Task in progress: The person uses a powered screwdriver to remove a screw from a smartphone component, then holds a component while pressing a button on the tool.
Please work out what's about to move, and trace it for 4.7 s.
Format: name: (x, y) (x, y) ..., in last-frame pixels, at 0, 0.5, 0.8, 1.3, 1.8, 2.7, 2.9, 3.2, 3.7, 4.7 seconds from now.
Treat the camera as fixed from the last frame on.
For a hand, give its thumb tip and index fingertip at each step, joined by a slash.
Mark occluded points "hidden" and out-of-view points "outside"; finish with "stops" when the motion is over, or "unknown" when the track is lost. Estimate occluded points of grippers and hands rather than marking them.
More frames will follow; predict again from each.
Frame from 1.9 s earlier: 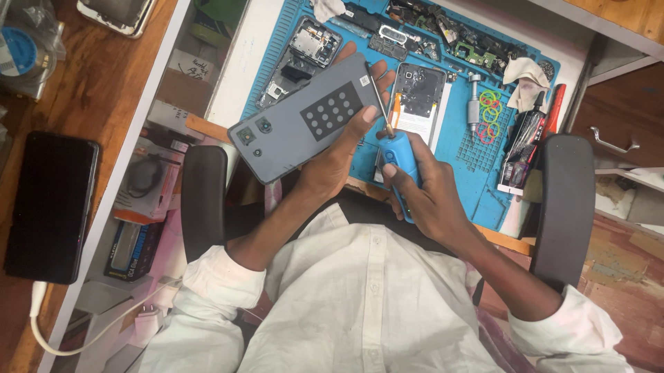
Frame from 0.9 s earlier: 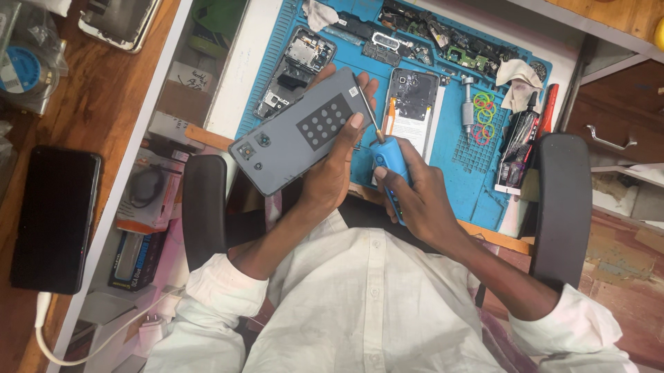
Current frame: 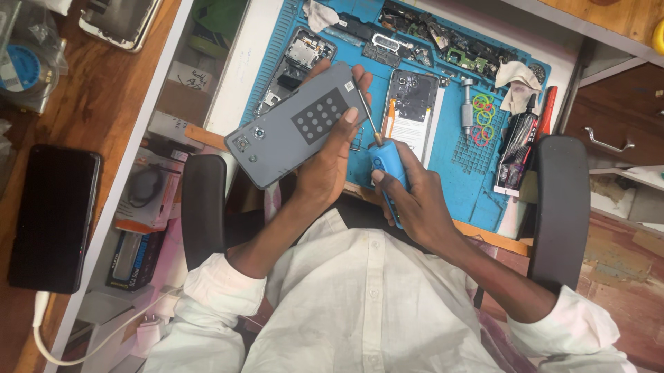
gray phone back cover: (297, 125) (289, 116) (285, 101) (281, 102) (301, 130) (308, 146) (311, 147) (309, 146) (305, 144) (316, 151)
blue powered screwdriver: (389, 176) (391, 174) (396, 170) (407, 165) (392, 185) (387, 192) (387, 193) (385, 196) (382, 199) (387, 194)
left hand: (355, 113)/(329, 64) (343, 104)/(320, 55) (335, 94)/(320, 44) (324, 92)/(305, 42) (366, 121)/(339, 83) (372, 120)/(339, 100) (371, 122)/(337, 105) (366, 122)/(335, 107) (362, 119)/(332, 101) (378, 130)/(347, 112)
right hand: (376, 171)/(373, 141) (377, 173)/(375, 142) (382, 171)/(379, 141) (396, 155)/(395, 138) (378, 176)/(370, 152) (375, 183)/(369, 158) (376, 183)/(369, 160) (373, 187)/(369, 162) (371, 189)/(365, 166) (376, 185)/(373, 155)

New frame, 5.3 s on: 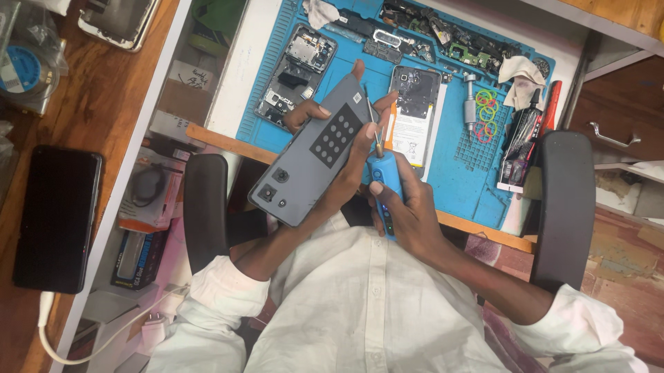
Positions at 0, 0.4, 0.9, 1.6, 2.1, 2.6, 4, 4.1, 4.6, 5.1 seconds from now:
left hand: (372, 137)/(376, 110) (367, 122)/(333, 107) (367, 124)/(332, 110) (367, 125)/(334, 111) (364, 124)/(329, 113) (363, 125)/(330, 116) (362, 123)/(325, 113) (362, 121)/(327, 111) (361, 122)/(324, 114) (358, 125)/(319, 116)

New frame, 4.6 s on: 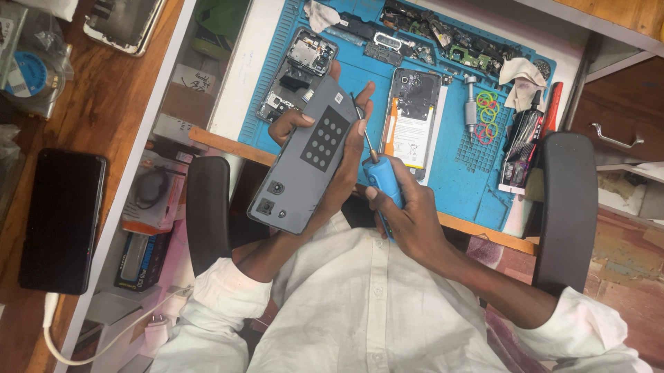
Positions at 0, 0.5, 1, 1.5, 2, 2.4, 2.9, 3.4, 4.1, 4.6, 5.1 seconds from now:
gray phone back cover: (305, 154) (304, 156) (302, 157) (300, 156) (315, 155) (327, 159) (345, 175) (354, 173) (391, 182) (402, 188) (402, 188)
blue powered screwdriver: (384, 193) (384, 192) (383, 192) (383, 193) (455, 167) (461, 160) (452, 157) (460, 159) (485, 151) (438, 201) (494, 225)
left hand: (361, 123)/(323, 116) (358, 127)/(319, 118) (355, 125)/(316, 118) (356, 124)/(316, 116) (386, 146)/(343, 81) (327, 135)/(374, 78) (413, 217)/(394, 125) (417, 187)/(388, 144) (405, 200)/(388, 155) (421, 133)/(432, 104) (555, 147)/(561, 153)
right hand: (368, 189)/(368, 161) (367, 190)/(367, 162) (367, 191)/(367, 162) (369, 192)/(370, 162) (433, 159)/(450, 127) (440, 150)/(458, 117) (412, 162)/(445, 115) (428, 156)/(454, 118) (504, 123)/(484, 96) (458, 165)/(415, 161) (505, 225)/(491, 177)

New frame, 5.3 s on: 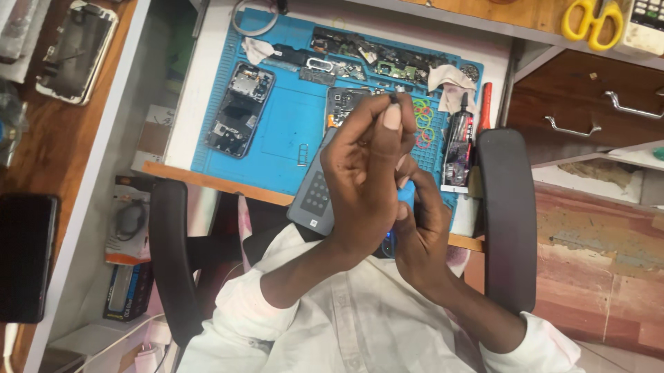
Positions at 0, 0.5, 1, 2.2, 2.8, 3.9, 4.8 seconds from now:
gray phone back cover: (320, 189) (320, 189) (320, 189) (320, 189) (377, 163) (293, 214) (308, 213)
blue powered screwdriver: (399, 212) (403, 216) (387, 209) (400, 205) (403, 200) (361, 210) (360, 213)
left hand: (393, 119)/(409, 124) (423, 56)/(432, 61) outside (333, 192)/(314, 175) (293, 191)/(339, 154) (271, 171)/(313, 152) (295, 169)/(319, 163)
right hand: (397, 207)/(396, 173) (420, 188)/(395, 176) (399, 172)/(372, 171) (392, 173)/(392, 157) (383, 180)/(396, 163) (350, 227)/(345, 165) (348, 226)/(346, 173)

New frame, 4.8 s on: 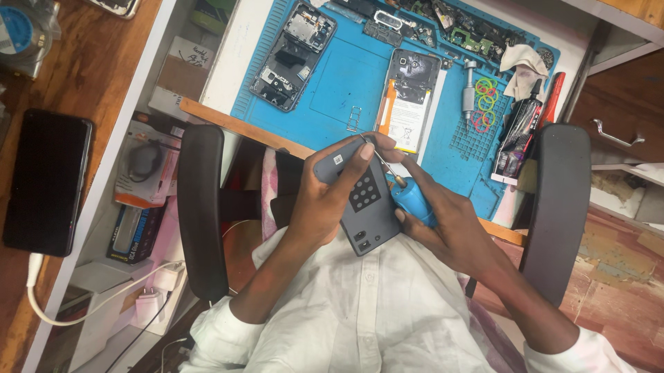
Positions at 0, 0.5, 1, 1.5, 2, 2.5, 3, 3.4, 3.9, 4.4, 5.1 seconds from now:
gray phone back cover: (361, 197) (360, 192) (362, 191) (362, 192) (363, 188) (361, 188) (359, 188) (369, 188) (380, 201) (363, 159) (379, 162)
blue powered screwdriver: (415, 204) (409, 204) (410, 204) (410, 204) (409, 203) (410, 203) (410, 200) (422, 193) (460, 188) (432, 208) (383, 235)
left hand: (367, 148)/(389, 144) (366, 147)/(385, 141) (369, 148)/(386, 137) (368, 150)/(380, 134) (368, 150)/(378, 129) (365, 150)/(376, 130) (359, 148)/(376, 130) (359, 147)/(373, 122) (290, 128)/(368, 121) (344, 140)/(391, 92) (364, 135)/(409, 111)
right hand: (398, 216)/(405, 157) (394, 215)/(402, 157) (393, 213)/(403, 156) (392, 214)/(404, 158) (391, 217)/(406, 157) (391, 217)/(408, 158) (389, 213)/(409, 156) (401, 193)/(420, 146) (429, 206)/(431, 161) (405, 220)/(415, 173) (369, 251)/(362, 217)

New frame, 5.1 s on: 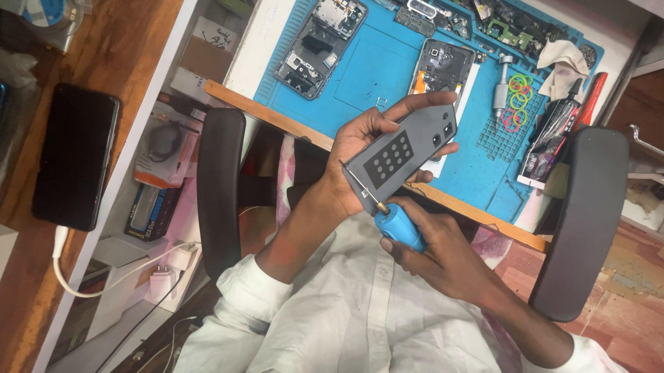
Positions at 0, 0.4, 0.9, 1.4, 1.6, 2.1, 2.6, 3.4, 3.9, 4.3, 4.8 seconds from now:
gray phone back cover: (403, 154) (402, 153) (405, 149) (407, 142) (408, 141) (415, 138) stops
blue powered screwdriver: (400, 230) (399, 229) (398, 229) (401, 225) (402, 225) (404, 219) (403, 215) stops
left hand: (390, 126)/(440, 103) (391, 125)/(436, 108) (395, 111)/(436, 109) (373, 87)/(430, 98) (375, 87)/(429, 102) (383, 82)/(439, 93) (361, 79)/(446, 91) (368, 83)/(449, 94) stops
right hand: (385, 245)/(380, 210) (382, 244)/(379, 209) (381, 241)/(377, 211) (383, 236)/(379, 206) (385, 234)/(380, 201) (387, 224)/(381, 194) (386, 218)/(381, 190) (385, 220)/(382, 194) (383, 219)/(382, 189) stops

